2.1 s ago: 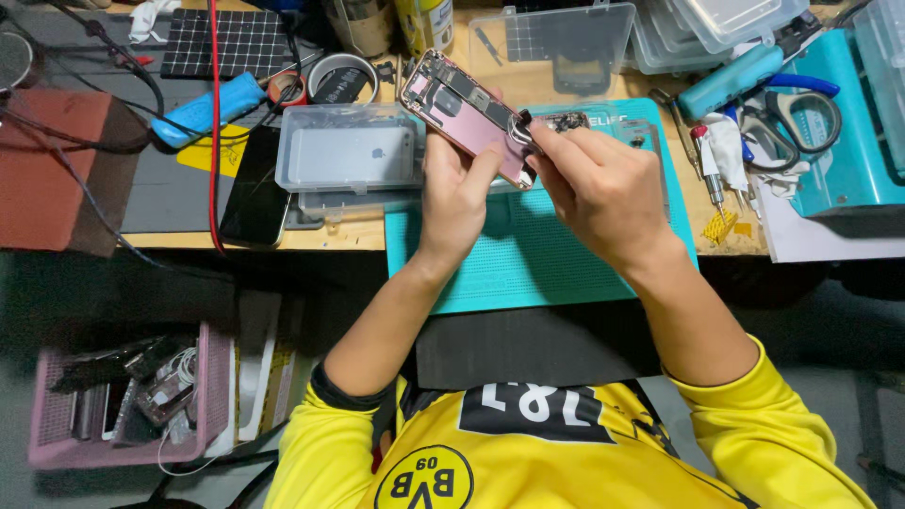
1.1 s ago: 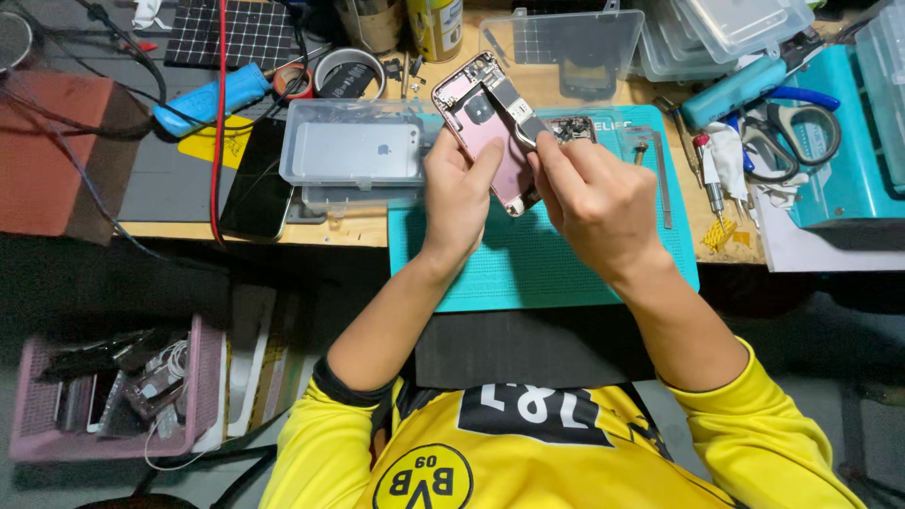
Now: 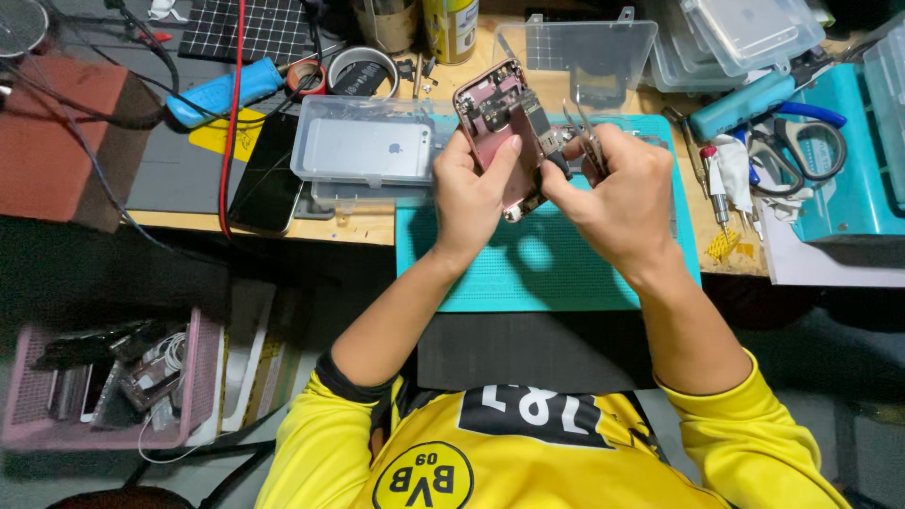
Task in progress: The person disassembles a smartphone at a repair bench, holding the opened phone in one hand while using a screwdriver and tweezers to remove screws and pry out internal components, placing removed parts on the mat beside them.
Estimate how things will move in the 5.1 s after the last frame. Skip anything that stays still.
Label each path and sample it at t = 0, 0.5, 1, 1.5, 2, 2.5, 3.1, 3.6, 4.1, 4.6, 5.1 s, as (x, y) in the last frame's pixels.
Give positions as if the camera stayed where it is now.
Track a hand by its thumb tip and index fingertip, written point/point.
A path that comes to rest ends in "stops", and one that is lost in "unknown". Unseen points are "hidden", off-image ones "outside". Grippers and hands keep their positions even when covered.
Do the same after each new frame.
pink phone housing: (505, 139) (425, 116) (423, 129) (484, 142) (524, 160) (538, 184) (533, 152) (587, 185) (523, 135) (516, 129) (495, 120)
phone logic board: (540, 130) (570, 130) (560, 152) (551, 151) (596, 143) stops
metal tweezers: (588, 141) (629, 121) (606, 135) (613, 127) (643, 119) (643, 125) (698, 108) (743, 115) (708, 155) (702, 171) (702, 171)
brass precision screwdriver: (648, 162) (648, 162) (648, 162) (648, 162) (648, 162) (648, 162) (648, 162) (648, 162) (648, 162) (651, 178) (695, 143)
left hand: (513, 142)/(509, 128) (427, 126)/(416, 87) (424, 136)/(418, 104) (482, 151)/(487, 121) (522, 169)/(528, 140) (529, 182)/(539, 176) (467, 127)/(505, 136) (553, 194)/(574, 177) (513, 150)/(525, 108) (507, 149)/(523, 110) (481, 120)/(502, 90)
right hand: (549, 168)/(579, 162) (591, 156)/(608, 146) (584, 168)/(603, 151) (574, 148)/(591, 135) (583, 136)/(580, 114) (568, 149)/(567, 148) (601, 131)/(600, 148) (689, 139)/(685, 134) (646, 182)/(667, 170) (614, 210)/(640, 210) (666, 175)/(678, 185)

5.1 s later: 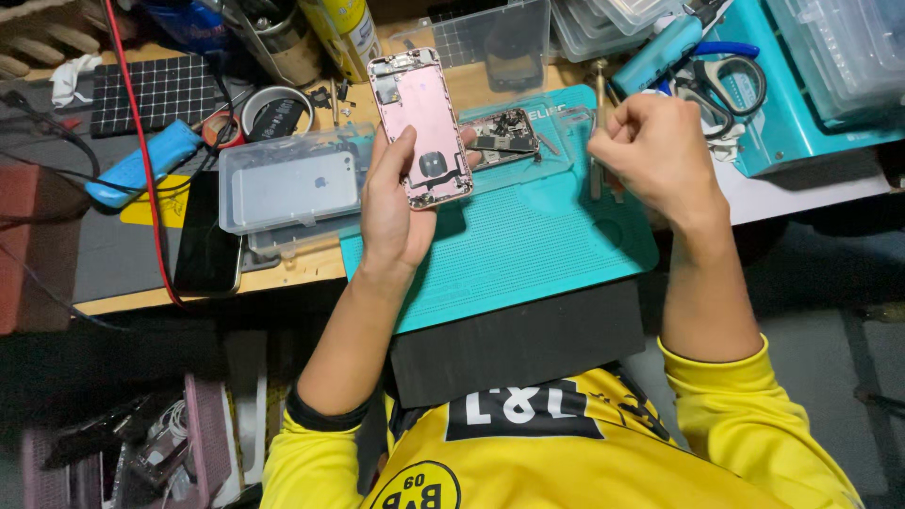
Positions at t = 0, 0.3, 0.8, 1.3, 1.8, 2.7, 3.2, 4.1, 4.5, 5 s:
pink phone housing: (420, 127) (434, 124) (447, 129) (463, 142) (458, 139) (466, 144) (465, 145) (460, 143) (459, 142) (454, 136)
brass precision screwdriver: (600, 113) (553, 101) (498, 119) (509, 160) (493, 167) (474, 188) (473, 187) (465, 185) (473, 182) (474, 175)
left hand: (406, 131)/(420, 96) (377, 112)/(452, 87) (400, 115)/(464, 94) (412, 119)/(467, 111) (408, 123)/(468, 110) (417, 129)/(466, 118) (416, 129)/(464, 119) (415, 128)/(465, 119) (415, 128)/(469, 119) (410, 117)/(459, 107)
right hand: (600, 141)/(615, 147) (595, 110)/(566, 129) (505, 159)/(510, 154) (502, 170)/(510, 149) (495, 177)/(492, 156) (475, 192)/(472, 173) (475, 192)/(469, 172) (472, 187)/(466, 175) stops

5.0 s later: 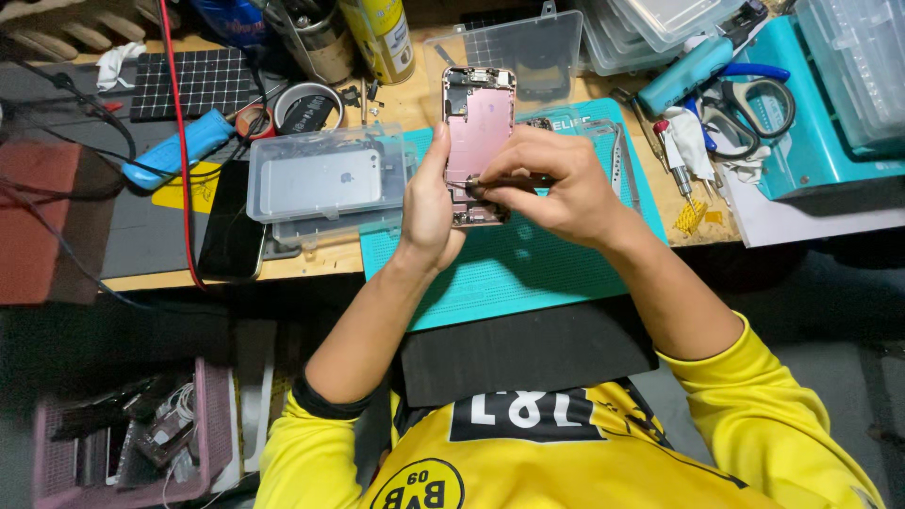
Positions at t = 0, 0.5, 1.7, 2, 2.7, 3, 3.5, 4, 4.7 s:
pink phone housing: (478, 144) (481, 145) (470, 135) (475, 132) (478, 128) (481, 129) (410, 117) (385, 123) (421, 127)
brass precision screwdriver: (498, 184) (494, 184) (493, 175) (497, 172) (493, 173) (500, 174) (556, 112) (563, 102) (534, 69)
left hand: (437, 123)/(485, 116) (440, 124)/(497, 123) (428, 116)/(480, 104) (432, 107)/(487, 100) (435, 101)/(512, 105) (434, 103)/(512, 102) (363, 105)/(423, 74) (336, 116)/(389, 78) (373, 109)/(442, 85)
right hand: (492, 191)/(490, 179) (495, 180)/(486, 170) (490, 180)/(482, 170) (492, 177)/(488, 163) (498, 179)/(491, 163) (498, 178)/(492, 158) (575, 117)/(549, 108) (540, 116)/(533, 113) (517, 74)/(512, 88)

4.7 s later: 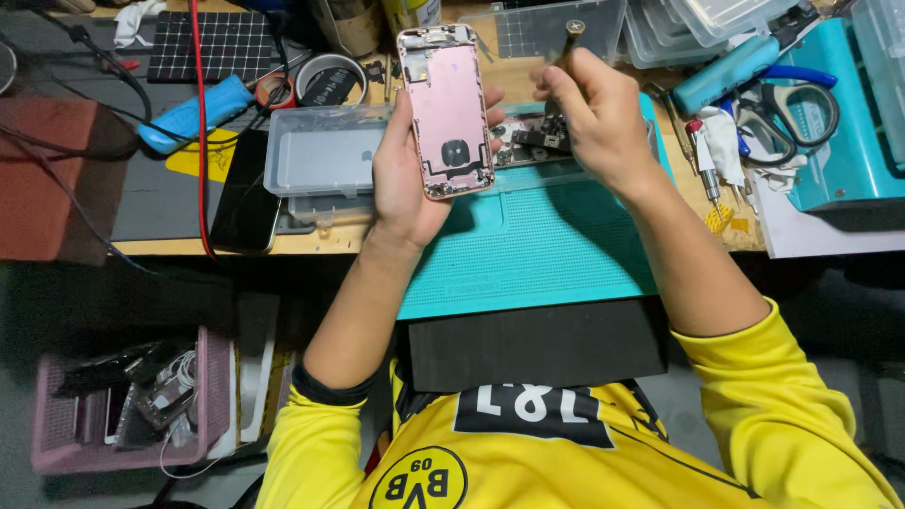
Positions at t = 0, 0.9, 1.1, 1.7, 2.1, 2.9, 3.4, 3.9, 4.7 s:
pink phone housing: (444, 112) (492, 134) (493, 136) (499, 139) (501, 140) (490, 134) (482, 131) (514, 119) (510, 119)
brass precision screwdriver: (564, 59) (502, 182) (502, 188) (495, 194) (495, 196) (498, 200) (502, 192) (515, 179) (519, 180)
left hand: (397, 89)/(468, 70) (447, 104)/(512, 100) (449, 109)/(505, 104) (450, 115)/(495, 115) (451, 116)/(496, 118) (442, 113)/(512, 105) (438, 106)/(513, 104) (468, 93)/(545, 98) (467, 91)/(545, 95)
right hand: (546, 64)/(539, 78) (514, 189)/(511, 172) (506, 196)/(506, 179) (501, 213)/(496, 190) (502, 213)/(497, 191) (489, 210)/(491, 190) (491, 198)/(493, 180) (521, 179)/(513, 168) (522, 185)/(518, 174)

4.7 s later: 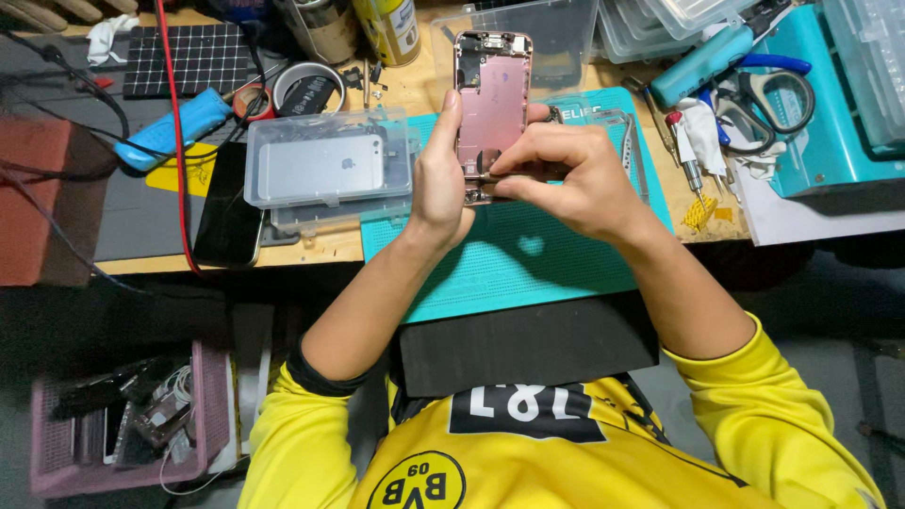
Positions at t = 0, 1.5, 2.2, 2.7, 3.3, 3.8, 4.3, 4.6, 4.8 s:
pink phone housing: (491, 117) (486, 122) (487, 122) (478, 120) (446, 115) (378, 113) (388, 117) (431, 125) (480, 130)
brass precision screwdriver: (502, 178) (491, 180) (492, 179) (504, 180) (538, 151) (562, 99) (515, 83) (590, 44) (636, 101)
left hand: (446, 92)/(524, 92) (441, 97)/(516, 93) (439, 94)/(516, 86) (431, 96)/(506, 87) (398, 97)/(465, 75) (323, 103)/(384, 66) (339, 105)/(399, 71) (384, 101)/(455, 85) (440, 101)/(507, 94)
right hand: (506, 184)/(501, 172) (499, 179)/(494, 170) (500, 176)/(496, 171) (495, 189)/(495, 173) (537, 150)/(537, 139) (543, 108)/(532, 82) (502, 92)/(507, 97) (581, 73)/(594, 80) (614, 108)/(639, 96)

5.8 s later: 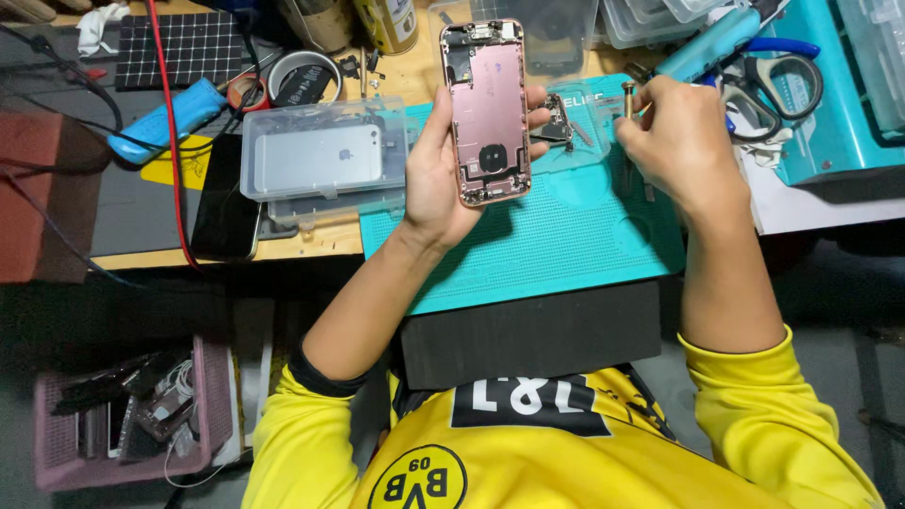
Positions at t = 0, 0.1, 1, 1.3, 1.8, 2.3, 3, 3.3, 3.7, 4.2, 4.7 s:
pink phone housing: (485, 113) (485, 113) (510, 165) (503, 173) (480, 178) (476, 184) stops
brass precision screwdriver: (628, 113) (628, 110) (584, 78) (625, 52) (536, 115) (514, 123) (508, 126) (505, 128) (507, 126) stops
left hand: (438, 87)/(517, 72) (437, 86)/(517, 68) (405, 96)/(526, 110) (472, 111)/(547, 133) (447, 102)/(530, 127) (441, 107)/(516, 139) (442, 111)/(521, 145) (439, 111)/(520, 148) (440, 112)/(522, 149) (451, 111)/(529, 157) (439, 109)/(521, 159)
right hand: (624, 118)/(639, 108) (625, 110)/(637, 103) (574, 102)/(567, 113) (625, 34)/(597, 65) (564, 124)/(571, 113) (519, 127)/(521, 107) (515, 136)/(517, 112) (515, 137)/(516, 116) (516, 137)/(520, 116) (519, 137)/(528, 122) (513, 129)/(536, 126)

